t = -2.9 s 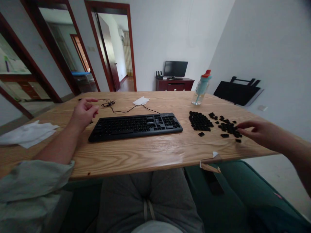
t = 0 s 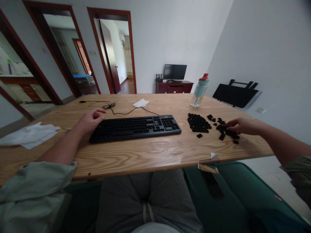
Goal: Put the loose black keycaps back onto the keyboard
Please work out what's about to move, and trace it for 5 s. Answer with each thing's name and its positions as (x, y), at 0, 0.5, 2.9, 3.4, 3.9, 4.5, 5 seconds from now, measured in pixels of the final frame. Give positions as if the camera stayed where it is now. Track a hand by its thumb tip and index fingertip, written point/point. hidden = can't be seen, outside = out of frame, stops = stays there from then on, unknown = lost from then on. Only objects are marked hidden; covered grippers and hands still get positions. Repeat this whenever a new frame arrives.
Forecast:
black keycap: hidden hidden (230, 123) (234, 130) hidden hidden hidden
right hand: (226, 129)/(224, 129) (229, 128)/(226, 128) (231, 124)/(227, 125) (236, 131)/(235, 132) (242, 126)/(238, 126) (220, 122)/(216, 122) (212, 123)/(210, 123)

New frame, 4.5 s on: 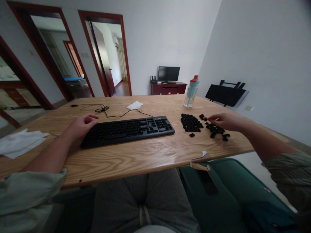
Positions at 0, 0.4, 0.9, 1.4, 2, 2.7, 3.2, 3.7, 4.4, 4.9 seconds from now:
black keycap: (192, 135) (192, 135) (192, 135) (192, 135) (192, 135) (192, 135) (138, 111) (132, 117) (99, 114) (94, 125)
left hand: (98, 122)/(98, 120) (98, 122)/(98, 119) (98, 122)/(98, 119) (98, 122)/(98, 118) (98, 122)/(98, 119) (98, 122)/(98, 119) (114, 109)/(116, 107) (131, 120)/(131, 115) (99, 118)/(98, 114) (95, 128)/(96, 125)
right hand: (211, 121)/(208, 121) (203, 123)/(202, 123) (200, 122)/(201, 123) (202, 115)/(199, 116) (203, 121)/(203, 122) (195, 137)/(190, 136) (135, 114)/(136, 112) (132, 119)/(129, 117) (139, 123)/(138, 123) (140, 124)/(138, 124)

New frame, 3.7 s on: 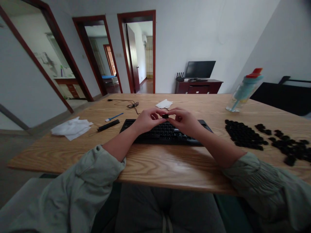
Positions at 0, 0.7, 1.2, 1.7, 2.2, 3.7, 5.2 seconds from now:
black keycap: (165, 116) (132, 109) (126, 119) (133, 114) hidden (192, 114) (211, 131)
left hand: (167, 120)/(167, 114) (132, 113)/(131, 109) (127, 123)/(128, 119) (133, 117)/(131, 115) (173, 121)/(172, 120) (179, 119)/(181, 115) (135, 113)/(133, 111)
right hand: (168, 119)/(164, 116) (174, 124)/(171, 123) (175, 125)/(171, 124) (206, 99)/(202, 99) (187, 119)/(184, 118) (194, 114)/(191, 108) (215, 135)/(212, 133)

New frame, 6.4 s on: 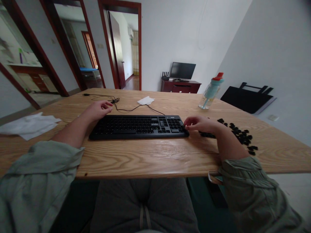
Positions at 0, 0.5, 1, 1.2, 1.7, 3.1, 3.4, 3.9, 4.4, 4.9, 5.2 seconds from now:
black keycap: (185, 126) (183, 128) (182, 125) (170, 124) (148, 130) (149, 132) stops
left hand: (113, 110)/(112, 107) (108, 111)/(108, 110) (109, 113)/(109, 112) (109, 113)/(110, 112) (109, 113)/(110, 112) (109, 113)/(110, 112) (110, 113)/(110, 112) (110, 113)/(111, 112) (124, 112)/(124, 111) (150, 134)/(150, 135) (150, 134)/(149, 136)
right hand: (186, 130)/(185, 128) (184, 131)/(184, 130) (182, 129)/(184, 127) (170, 125)/(172, 123) (153, 133)/(149, 131) (153, 133)/(149, 132) (155, 135)/(149, 134) (156, 137)/(148, 134) (154, 136)/(148, 133) stops

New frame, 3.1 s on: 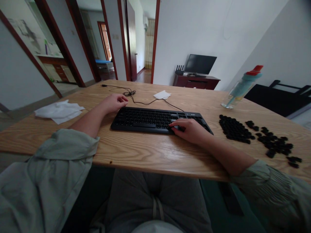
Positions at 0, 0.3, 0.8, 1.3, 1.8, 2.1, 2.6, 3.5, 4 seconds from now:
left hand: (127, 104)/(127, 103) (128, 104)/(128, 103) (128, 104)/(128, 103) (143, 105)/(142, 104) (169, 129)/(169, 130) (169, 129)/(167, 131) (170, 130)/(168, 132) (158, 107)/(162, 106) (158, 107)/(162, 106)

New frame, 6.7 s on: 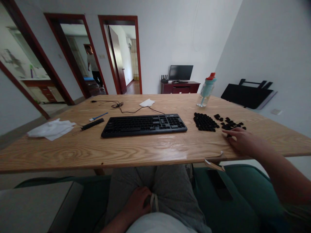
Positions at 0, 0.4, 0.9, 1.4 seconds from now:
black keycap: (228, 136) (222, 135) (180, 140) (185, 139)
left hand: (146, 207)/(152, 198) (146, 207)/(152, 197) (140, 198)/(149, 194) (121, 204)/(120, 190)
right hand: (224, 135)/(223, 133) (220, 138)/(217, 137) (181, 141)/(178, 142) (188, 143)/(183, 138)

